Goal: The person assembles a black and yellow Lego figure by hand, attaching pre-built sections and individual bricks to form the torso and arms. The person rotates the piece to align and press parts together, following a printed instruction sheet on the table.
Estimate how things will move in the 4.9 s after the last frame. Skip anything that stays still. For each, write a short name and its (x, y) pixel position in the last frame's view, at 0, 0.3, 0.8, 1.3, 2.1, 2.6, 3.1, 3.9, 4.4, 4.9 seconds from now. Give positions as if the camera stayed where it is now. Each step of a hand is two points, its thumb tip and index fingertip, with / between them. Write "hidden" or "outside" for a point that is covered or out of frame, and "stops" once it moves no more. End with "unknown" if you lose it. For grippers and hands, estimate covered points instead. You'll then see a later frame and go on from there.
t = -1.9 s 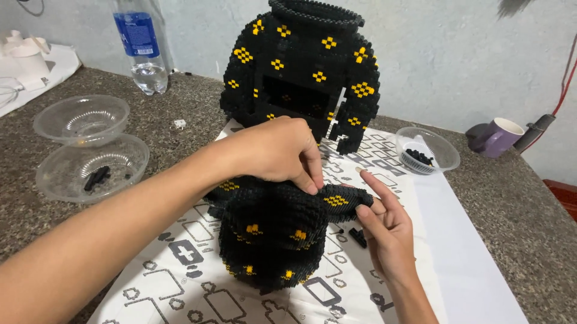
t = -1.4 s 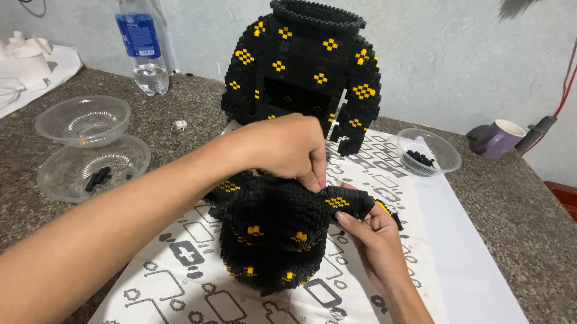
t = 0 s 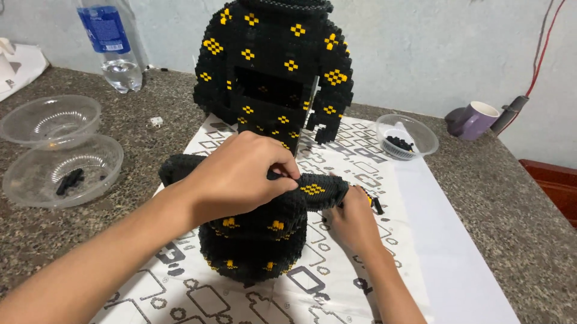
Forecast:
left hand: (293, 181)/(292, 184) (294, 185)/(292, 183) (294, 181)/(293, 184) (336, 278)/(341, 276) (332, 276)/(339, 266) (382, 204)/(411, 182) (306, 156)/(325, 147) (288, 181)/(285, 177) (294, 187)/(290, 177) (293, 186)/(292, 180)
right hand: (339, 205)/(337, 195) (351, 195)/(353, 176) (378, 184)/(386, 173) (414, 173)/(404, 165) (354, 223)/(340, 207) (398, 190)/(381, 191) (378, 175)/(371, 159) (340, 198)/(337, 172) (341, 198)/(335, 173) (379, 183)/(363, 167)

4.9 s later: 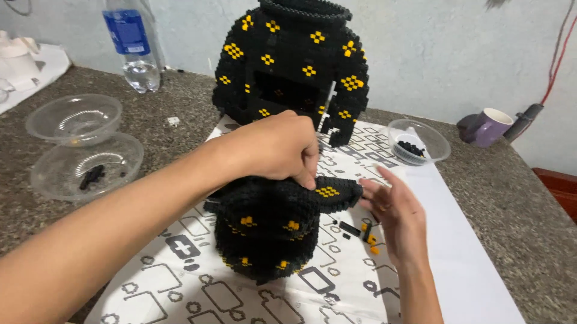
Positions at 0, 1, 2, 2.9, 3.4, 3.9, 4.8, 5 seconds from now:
small black Lego brick piece: hidden hidden (375, 259) (371, 273) (375, 281) (363, 292) (366, 291) (372, 285)
left hand: (310, 186)/(309, 180) (344, 284)/(350, 270) (373, 255)/(376, 247) (370, 261)/(372, 253) (370, 292)/(386, 277) outside/(378, 296) (359, 291)/(374, 289) (366, 287)/(375, 275)
right hand: (393, 185)/(376, 169) (366, 204)/(370, 188) (375, 269)/(389, 243) (376, 268)/(388, 242) (377, 274)/(375, 250) (366, 290)/(364, 254) (372, 288)/(369, 258) (375, 284)/(367, 259)

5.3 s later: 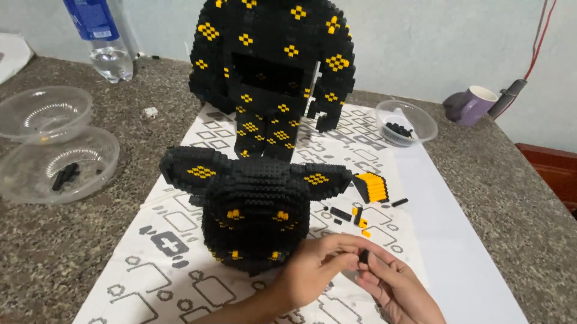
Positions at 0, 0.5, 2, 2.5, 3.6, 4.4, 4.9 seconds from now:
black and yellow Lego head with ears: (256, 214) (256, 214) (256, 214) (256, 214) (256, 214) (267, 219) (260, 218)
small black Lego brick piece: (363, 257) (360, 270) (352, 247) (350, 253) (359, 253) hidden hidden
left hand: (355, 256)/(367, 243) (357, 272)/(362, 268) (344, 247)/(350, 244) (338, 256)/(341, 259) (351, 259)/(361, 241) (254, 190)/(268, 177) (253, 162)/(262, 159)
right hand: (371, 256)/(359, 244) (362, 272)/(351, 247) (357, 250)/(376, 217) (350, 259)/(359, 231) (365, 257)/(380, 225) (349, 207)/(365, 169) (282, 289)/(336, 232)

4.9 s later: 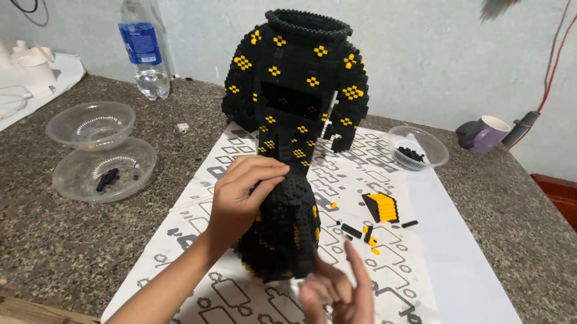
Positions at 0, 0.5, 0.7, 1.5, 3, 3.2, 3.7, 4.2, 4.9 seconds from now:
black and yellow Lego head with ears: (279, 227) (278, 219) (282, 220) (302, 226) (303, 224) (305, 225) stops
left hand: (278, 177)/(286, 174) (259, 179)/(268, 168) (266, 220)/(281, 212) (273, 179)/(281, 179) (290, 194)/(291, 190) (291, 193)/(290, 187) (293, 195)/(290, 193) (291, 194)/(290, 196) (291, 195)/(286, 192)
right hand: (296, 293)/(348, 246) (319, 212)/(366, 169) (320, 189)/(327, 156) (339, 225)/(401, 213) (315, 200)/(312, 179) (318, 201)/(312, 183) (320, 212)/(310, 183) stops

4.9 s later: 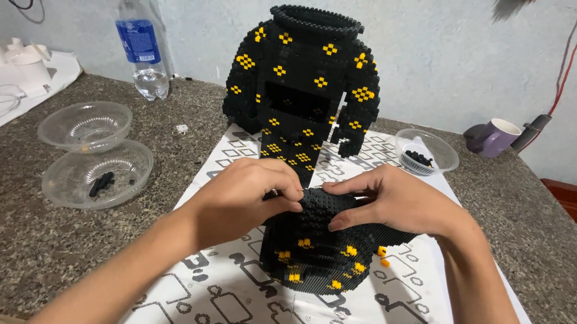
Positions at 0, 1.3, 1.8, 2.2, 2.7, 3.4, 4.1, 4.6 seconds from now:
left hand: (299, 207)/(293, 204) (299, 205)/(294, 202) (299, 205)/(296, 204) (297, 204)/(294, 204) (289, 202)/(281, 209) (292, 207)/(292, 208) (287, 204)/(288, 210) (285, 218)/(301, 194)
right hand: (331, 227)/(320, 195) (316, 201)/(306, 146) (314, 201)/(310, 147) (313, 201)/(310, 147) (315, 202)/(309, 148) stops

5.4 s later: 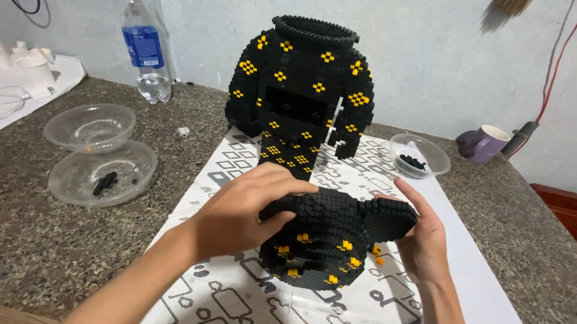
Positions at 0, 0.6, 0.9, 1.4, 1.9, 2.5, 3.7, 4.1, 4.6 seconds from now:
black and yellow Lego head with ears: (316, 238) (315, 238) (313, 237) (314, 237) (314, 239) (316, 235) (334, 246) stops
left hand: (292, 214)/(312, 191) (270, 214)/(275, 199) (271, 217)/(275, 204) (270, 220)/(274, 207) (271, 227)/(273, 210) (277, 230)/(276, 212) (299, 270)/(315, 258) (317, 220)/(328, 205) (257, 191)/(264, 182)
right hand: (418, 217)/(397, 184) (384, 239)/(385, 200) (386, 236)/(389, 214) (386, 234)/(397, 236) (384, 229)/(382, 200) (381, 222)/(381, 206) (381, 209)/(382, 194) (389, 225)/(388, 204) (384, 229)/(379, 205)

